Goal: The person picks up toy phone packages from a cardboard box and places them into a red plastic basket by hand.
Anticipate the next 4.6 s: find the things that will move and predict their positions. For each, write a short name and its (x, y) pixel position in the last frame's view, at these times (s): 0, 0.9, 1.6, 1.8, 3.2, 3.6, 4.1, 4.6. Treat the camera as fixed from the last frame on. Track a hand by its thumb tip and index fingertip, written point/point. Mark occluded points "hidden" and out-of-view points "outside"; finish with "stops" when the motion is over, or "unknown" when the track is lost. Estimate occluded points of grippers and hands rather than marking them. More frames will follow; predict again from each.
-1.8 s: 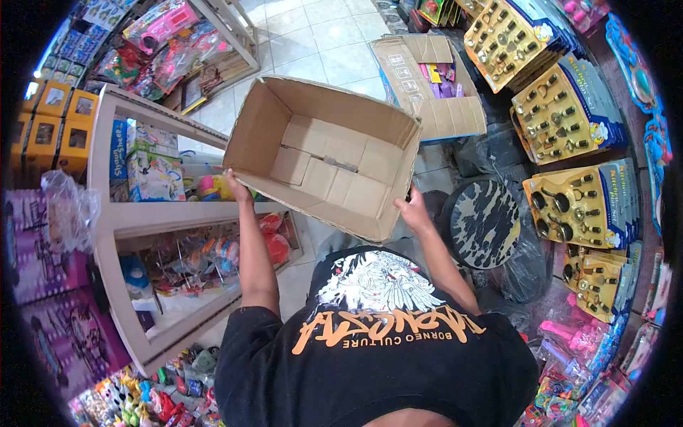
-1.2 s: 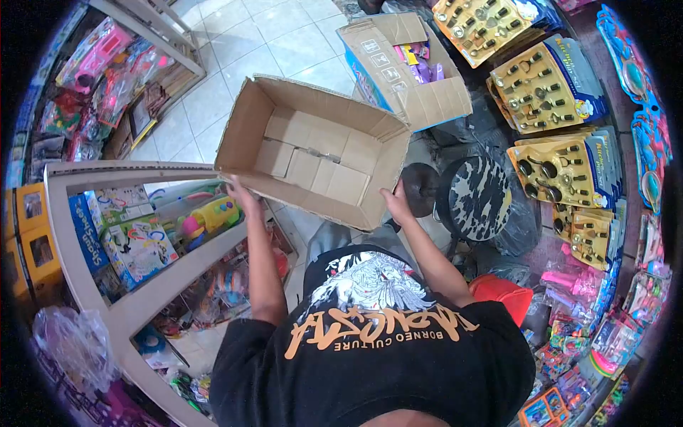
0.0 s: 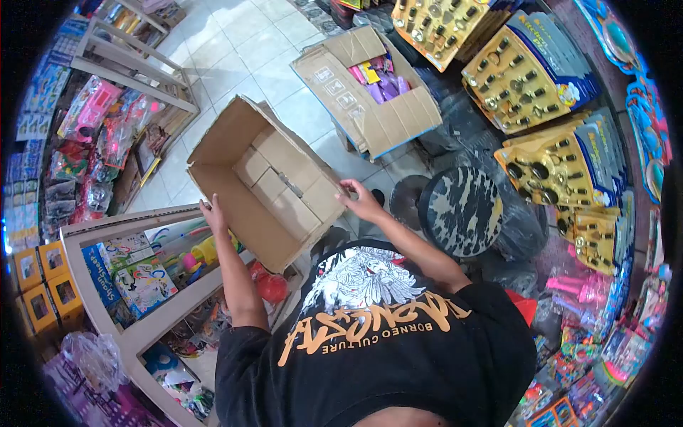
cardboard toy box with blue sides: (366, 92) (366, 92) (374, 90) (385, 92) (504, 246) (502, 230) (514, 244) (513, 235)
left hand: (214, 193)/(201, 199) (343, 98)/(311, 106) (351, 109)/(342, 108) (361, 107)/(349, 106) (477, 264)/(470, 236) (484, 273)/(475, 247) (442, 222)/(421, 207) (491, 221)/(496, 209)
right hand: (336, 197)/(341, 184) (413, 101)/(427, 93) (419, 101)/(420, 98) (430, 104)/(428, 104) (534, 274)/(530, 270) (535, 244)/(535, 236) (519, 280)/(540, 274) (489, 284)/(520, 281)

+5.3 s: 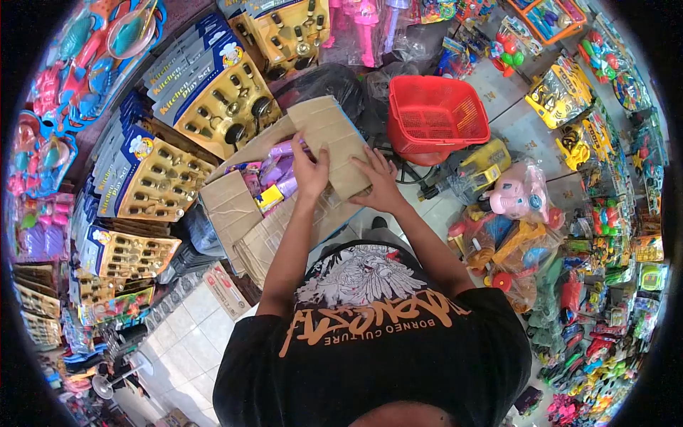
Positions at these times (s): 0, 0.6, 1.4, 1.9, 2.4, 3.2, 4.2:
cardboard toy box with blue sides: (286, 187) (294, 189) (286, 195) (286, 195) (292, 200) (300, 202) (294, 194)
left hand: (327, 146)/(303, 130) (258, 219)/(241, 209) (235, 246)/(219, 242) (217, 252)/(222, 238) (233, 247)/(222, 235) (257, 259)/(230, 247) (224, 282)/(225, 281)
right hand: (350, 204)/(353, 161) (407, 159)/(404, 157) (273, 235)/(264, 212) (295, 221)/(292, 200) (344, 248)/(343, 237) (344, 255)/(338, 236) (330, 202)/(313, 179)

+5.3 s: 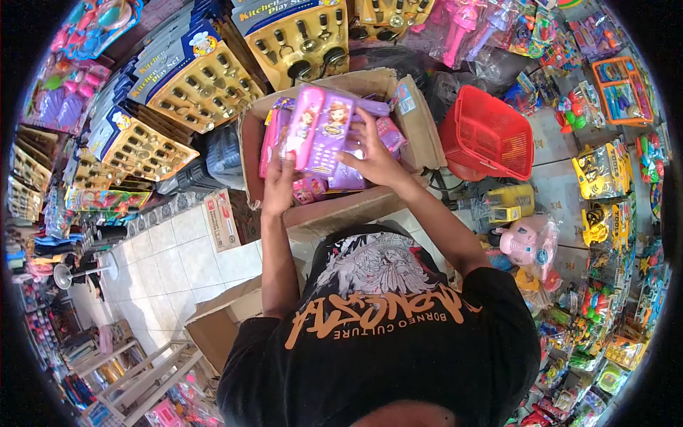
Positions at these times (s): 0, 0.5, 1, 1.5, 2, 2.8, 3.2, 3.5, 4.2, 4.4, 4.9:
purple toy phone package with pink handset: (318, 131) (263, 168) (238, 182) (242, 174) (305, 158) (496, 206) (516, 194) (525, 161) hidden hidden hidden
pink toy phone package with purple handset: (309, 189) (309, 189) (304, 178) (332, 114) (348, 144) (522, 222) (525, 203) (535, 171) (504, 142) (501, 147) (495, 154)
left hand: (290, 153)/(290, 139) (261, 176)/(255, 165) (233, 190)/(229, 185) (240, 183)/(231, 179) (329, 167)/(300, 153) (501, 220)/(493, 203) (522, 212)/(514, 190) (534, 178)/(527, 160) (503, 135)/(499, 138) (506, 139)/(499, 145) (496, 149)/(493, 154)
right hand: (337, 156)/(355, 112) (300, 147)/(302, 132) (311, 181)/(310, 159) (366, 125)/(371, 108) (374, 172)/(389, 148) (526, 241)/(528, 220) (536, 218)/(534, 206) (543, 179)/(544, 172) (534, 153)/(542, 152) (525, 156)/(527, 157) (514, 169)/(516, 163)

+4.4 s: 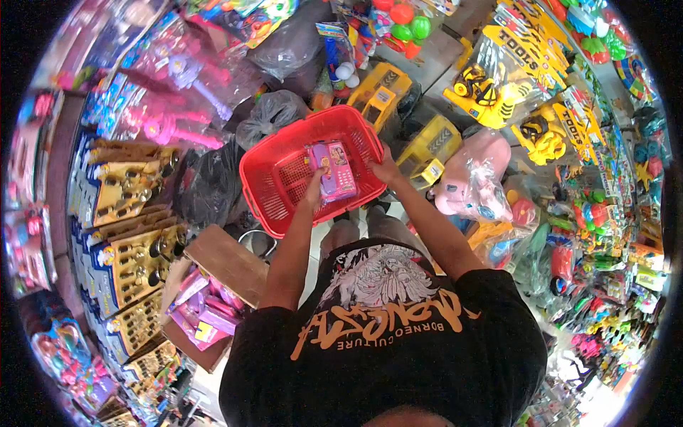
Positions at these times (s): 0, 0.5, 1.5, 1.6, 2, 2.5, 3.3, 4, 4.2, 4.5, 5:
left hand: (325, 167)/(331, 168) (337, 165)/(342, 167) (339, 155)/(322, 147) (341, 157)/(326, 149) (341, 159)/(325, 145) (339, 147)/(324, 141) (338, 172)/(318, 161) (351, 272)/(346, 262) (348, 284)/(339, 277) (333, 315)/(329, 309) (310, 344)/(309, 338)
right hand: (367, 157)/(379, 144) (366, 179)/(371, 161) (361, 178)/(367, 163) (362, 178)/(367, 161) (360, 178)/(368, 162) (360, 176)/(366, 162) (375, 180)/(385, 172) (383, 269)/(386, 262) (380, 290)/(379, 282) (386, 301)/(383, 302) (354, 301)/(353, 296)

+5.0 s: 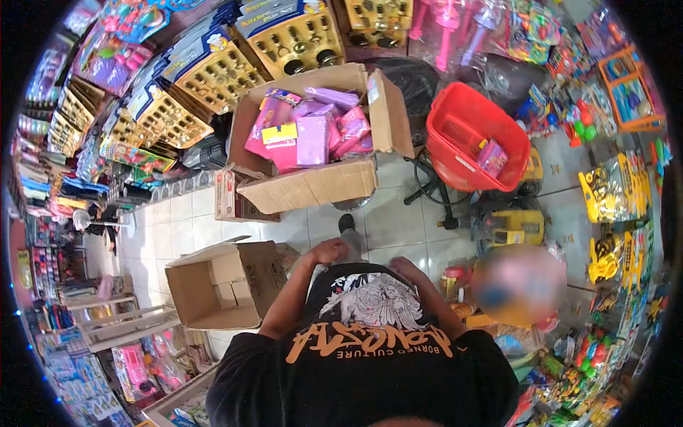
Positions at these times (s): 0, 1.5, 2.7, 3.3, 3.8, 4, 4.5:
purple toy phone package with pink handset: (312, 141) (308, 100) (225, 153) (256, 133) (354, 132) (403, 161) (458, 221)
pink toy phone package with yellow header: (283, 149) (283, 149) (290, 157) (326, 124) (393, 142) (435, 177) (473, 235)
left hand: (347, 247)/(343, 247) (272, 132)/(271, 126) (210, 165)/(214, 159) (250, 138)/(246, 129) (352, 142)/(349, 117) (393, 158)/(405, 151) (454, 216)/(470, 207)
right hand: (395, 264)/(393, 261) (318, 89)/(342, 82) (293, 157)/(296, 143) (335, 92)/(342, 91) (392, 130)/(421, 113) (443, 168)/(470, 156) (494, 235)/(506, 229)

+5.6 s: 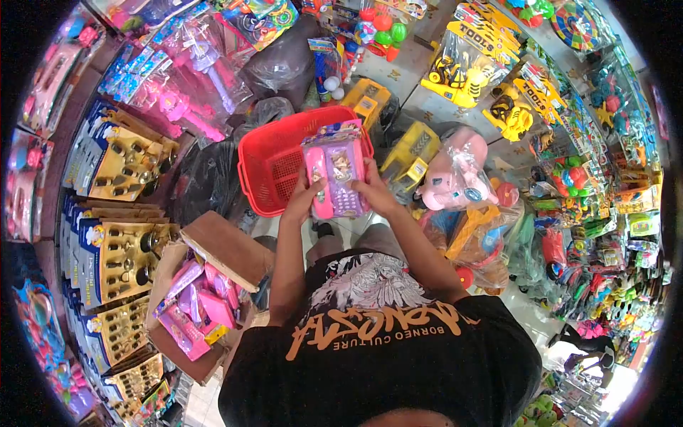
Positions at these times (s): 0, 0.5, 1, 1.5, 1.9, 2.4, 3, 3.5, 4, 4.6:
purple toy phone package with pink handset: (336, 177) (317, 169) (296, 171) (306, 173) stops
left hand: (324, 178)/(313, 164) (305, 169)/(300, 168) (295, 167)/(279, 165) (304, 169)/(295, 175) (305, 177)/(290, 175) (304, 172)/(288, 167) (364, 211)/(363, 212) (341, 276)/(330, 269) (336, 326)/(329, 323) (295, 357)/(296, 349)
right hand: (347, 182)/(356, 159) (329, 168)/(330, 154) (360, 152)/(370, 134) (354, 168)/(362, 143) (351, 167)/(363, 141) (356, 167)/(371, 140) (372, 242)/(382, 237) (373, 289)/(367, 277) (390, 294)/(383, 291) (330, 313)/(327, 310)

